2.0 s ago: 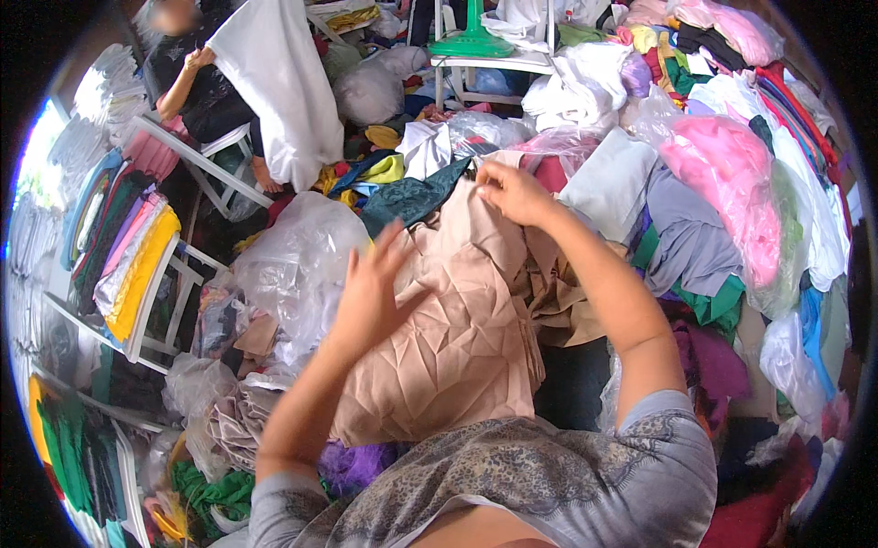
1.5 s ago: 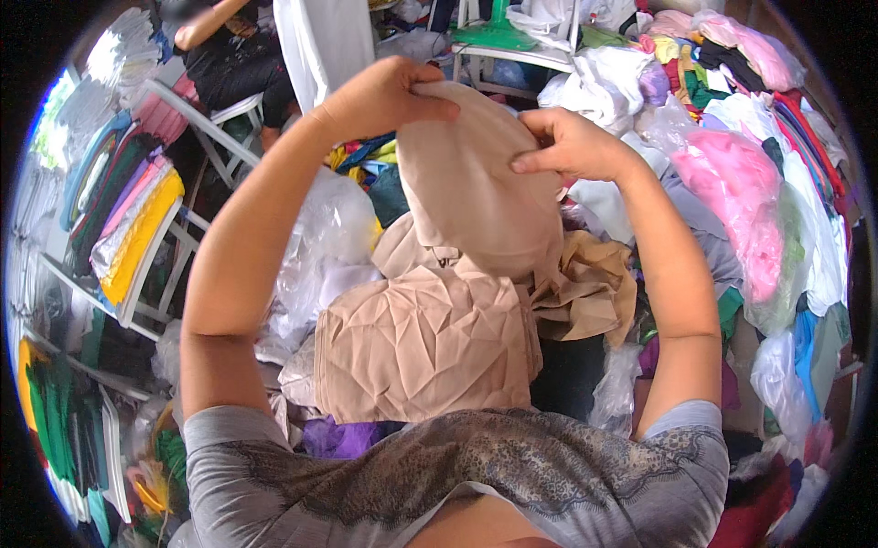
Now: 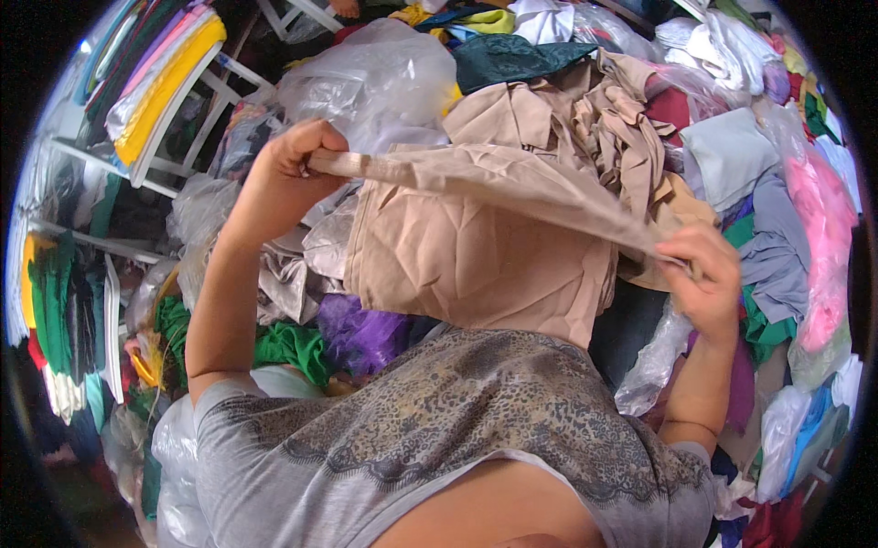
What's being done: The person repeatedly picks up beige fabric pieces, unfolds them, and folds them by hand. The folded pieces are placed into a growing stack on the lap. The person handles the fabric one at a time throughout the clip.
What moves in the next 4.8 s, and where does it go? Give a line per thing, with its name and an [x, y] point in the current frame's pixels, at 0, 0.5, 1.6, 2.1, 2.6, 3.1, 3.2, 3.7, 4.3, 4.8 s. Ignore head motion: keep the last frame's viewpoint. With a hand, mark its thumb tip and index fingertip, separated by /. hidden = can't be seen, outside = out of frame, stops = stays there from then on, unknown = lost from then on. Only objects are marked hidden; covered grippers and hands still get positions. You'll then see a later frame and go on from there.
beige fabric piece: [501, 185] [478, 244] [512, 233] [512, 233] [512, 233] [512, 233] [512, 233] hidden hidden hidden
beige fabric piece: [501, 116] [501, 116] [518, 122] [582, 89] [587, 92] [552, 41] [550, 58] [487, 233] [501, 236] [501, 236]
left hand: [339, 193]/[340, 169] [345, 289]/[357, 288] [491, 124]/[510, 118] [592, 58]/[597, 45] [608, 67]/[581, 43] outside [348, 40]/[354, 29] [347, 295]/[357, 284] [421, 256]/[426, 207] [502, 303]/[527, 244]
right hand: [664, 263]/[668, 251] [590, 338]/[580, 331] [589, 330]/[587, 302] [651, 129]/[668, 73] [661, 45]/[651, 37] [731, 71]/[704, 45] [731, 126]/[706, 92] [615, 328]/[600, 323] [609, 327]/[595, 304] [641, 182]/[647, 181]

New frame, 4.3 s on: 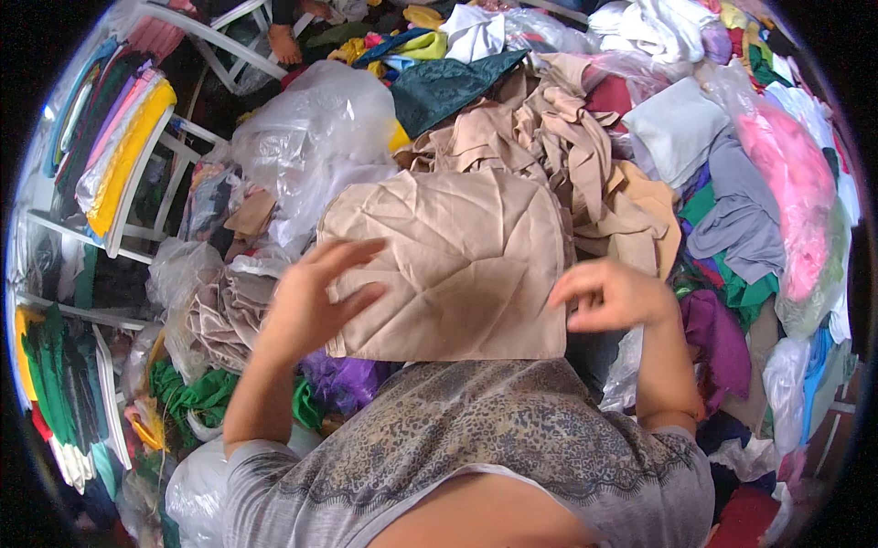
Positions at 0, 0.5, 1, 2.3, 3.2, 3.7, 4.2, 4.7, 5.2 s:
beige fabric piece: hidden [579, 165] [641, 104] [501, 48] [444, 255] [443, 265] [457, 261] stops
beige fabric piece: hidden hidden hidden hidden hidden hidden hidden [537, 161] [545, 128]
left hand: [379, 294]/[376, 247] [469, 324]/[483, 263] [640, 116]/[620, 49] outside [301, 321]/[317, 310] [324, 353]/[338, 341] [455, 267]/[461, 219] [483, 269]/[461, 207] [482, 269]/[460, 207]
right hand: [578, 328]/[560, 308] [594, 176]/[599, 174] [668, 59]/[666, 57] [674, 54]/[675, 52] [589, 331]/[587, 321] [564, 344]/[559, 336] [513, 297]/[514, 257] [547, 180]/[555, 182] [568, 132]/[571, 137]

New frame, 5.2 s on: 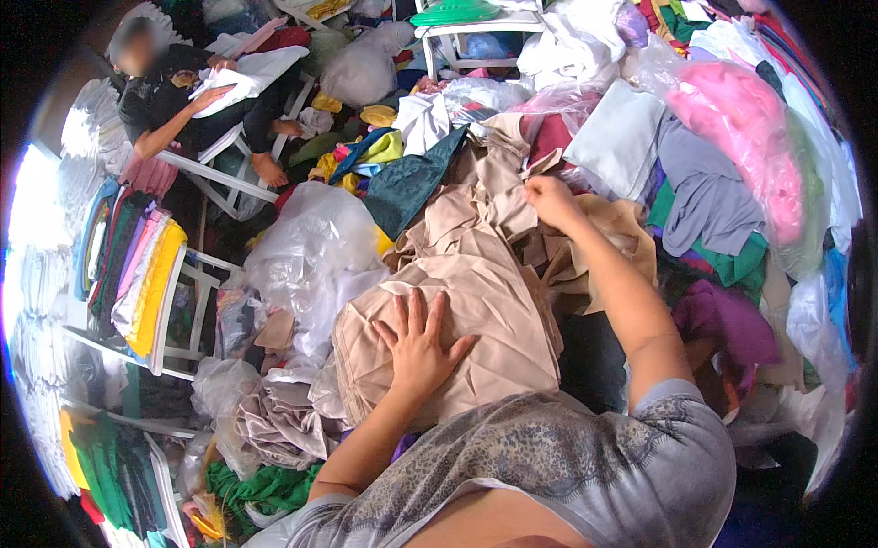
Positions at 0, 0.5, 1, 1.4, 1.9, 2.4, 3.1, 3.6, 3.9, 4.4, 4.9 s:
beige fabric piece: [505, 192] [551, 135] [556, 169] [442, 132] [432, 336] [439, 346] stops
beige fabric piece: hidden hidden hidden hidden hidden hidden [540, 204] [517, 170] [533, 189] [413, 139] [422, 298]
left hand: [474, 340]/[440, 293] [447, 300]/[424, 246] [429, 53]/[427, 65] [287, 91]/[298, 98] [338, 409]/[354, 422] [350, 428]/[338, 413] [482, 359]/[461, 312] [468, 206]/[436, 148] [460, 133]/[454, 128] [308, 95]/[309, 90] [331, 371]/[338, 364]
right hand: [522, 190]/[527, 193] [566, 81]/[562, 93] [549, 104]/[554, 95] [554, 96]/[560, 84] [551, 362]/[546, 354] [560, 381]/[553, 359] [523, 203]/[529, 200] [529, 103]/[528, 106] [541, 93]/[546, 88] [539, 74]/[543, 69] [557, 310]/[550, 300]

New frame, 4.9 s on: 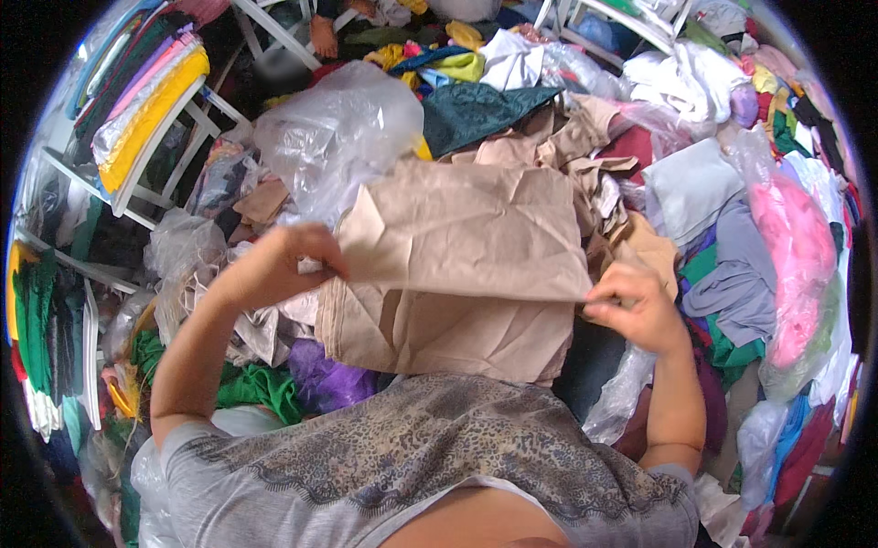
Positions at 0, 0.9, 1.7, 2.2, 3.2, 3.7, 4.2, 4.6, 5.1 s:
beige fabric piece: [464, 233] [464, 290] stops
beige fabric piece: hidden hidden [611, 169] [649, 169] [580, 114] [506, 69] [492, 77] [513, 113] [449, 266]
left hand: [325, 273]/[337, 268] [435, 329]/[441, 288] [463, 326]/[483, 277] [586, 168]/[574, 154] [618, 47]/[593, 37] outside outside [320, 89]/[323, 78] [301, 321]/[309, 316]
right hand: [595, 312]/[593, 300] [552, 382]/[550, 366] [620, 153]/[624, 150] [691, 143]/[690, 134] [603, 113]/[618, 73] [573, 107]/[568, 82] [565, 95]/[561, 77] [612, 158]/[621, 145] [563, 352]/[566, 340]

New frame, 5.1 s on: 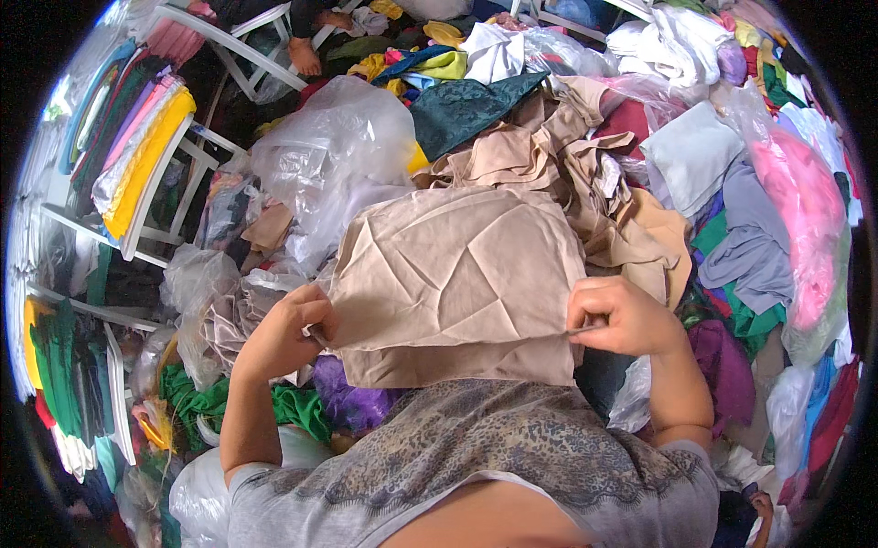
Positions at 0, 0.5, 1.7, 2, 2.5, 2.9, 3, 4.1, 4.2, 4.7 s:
beige fabric piece: [456, 270] [464, 284] [454, 204] [468, 253] [463, 272] [469, 285] stops
beige fabric piece: hidden hidden hidden hidden hidden [549, 165] [551, 166] [622, 142] [630, 138] [635, 123]
left hand: [317, 341]/[324, 335] [344, 356]/[351, 353] [79, 267]/[66, 257] [220, 115]/[218, 125] [359, 169]/[348, 162] [510, 303]/[517, 247] [510, 300]/[516, 244] [505, 285]/[516, 231] [539, 250]/[551, 186] [561, 48]/[559, 46]
right hand: [578, 343]/[579, 331] [554, 372]/[549, 363] [797, 268]/[800, 223] [680, 121]/[675, 107] [540, 160]/[539, 160] [545, 164]/[545, 173] [547, 177]/[554, 180] [690, 102]/[690, 103] [702, 93]/[701, 96] [733, 84]/[734, 62]

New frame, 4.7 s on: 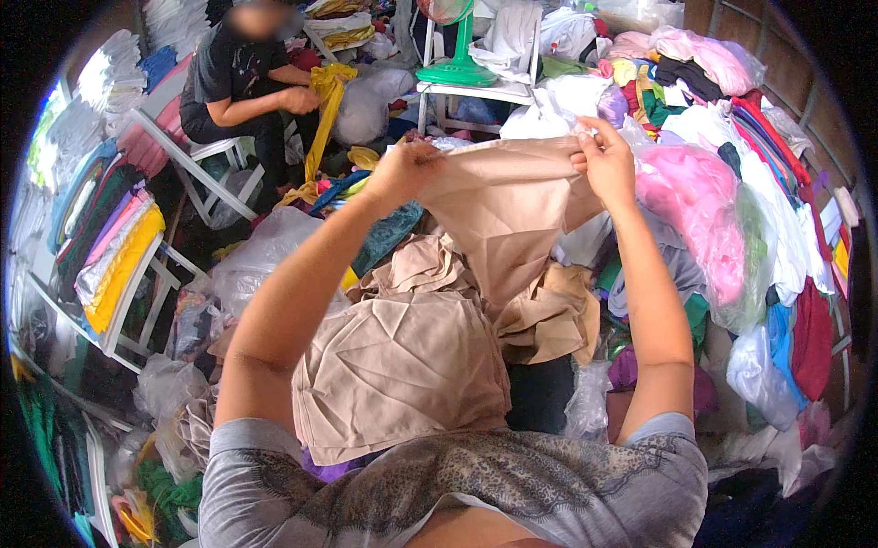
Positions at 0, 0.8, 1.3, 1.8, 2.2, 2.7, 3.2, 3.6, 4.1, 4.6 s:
beige fabric piece: [505, 205] [376, 215] [393, 182] [391, 296] [400, 352] [371, 276] [375, 317] [401, 363] [406, 372] [406, 372]
beige fabric piece: hidden hidden hidden hidden hidden hidden hidden hidden [480, 244] [484, 221]
left hand: [437, 164]/[438, 161] [422, 100]/[400, 100] [324, 104]/[320, 95] [285, 340]/[291, 330] [315, 421]/[326, 412] [215, 310]/[198, 297] [218, 231]/[211, 225] [321, 294]/[301, 265] [405, 378]/[397, 324] [398, 379]/[396, 323]
right hand: [579, 136]/[578, 116] [431, 211]/[440, 193] [505, 136]/[506, 131] [512, 300]/[499, 290] [502, 378]/[496, 370] [564, 238]/[562, 223] [508, 201]/[512, 207] [440, 269]/[450, 257] [479, 249]/[492, 228] [501, 201]/[504, 203]

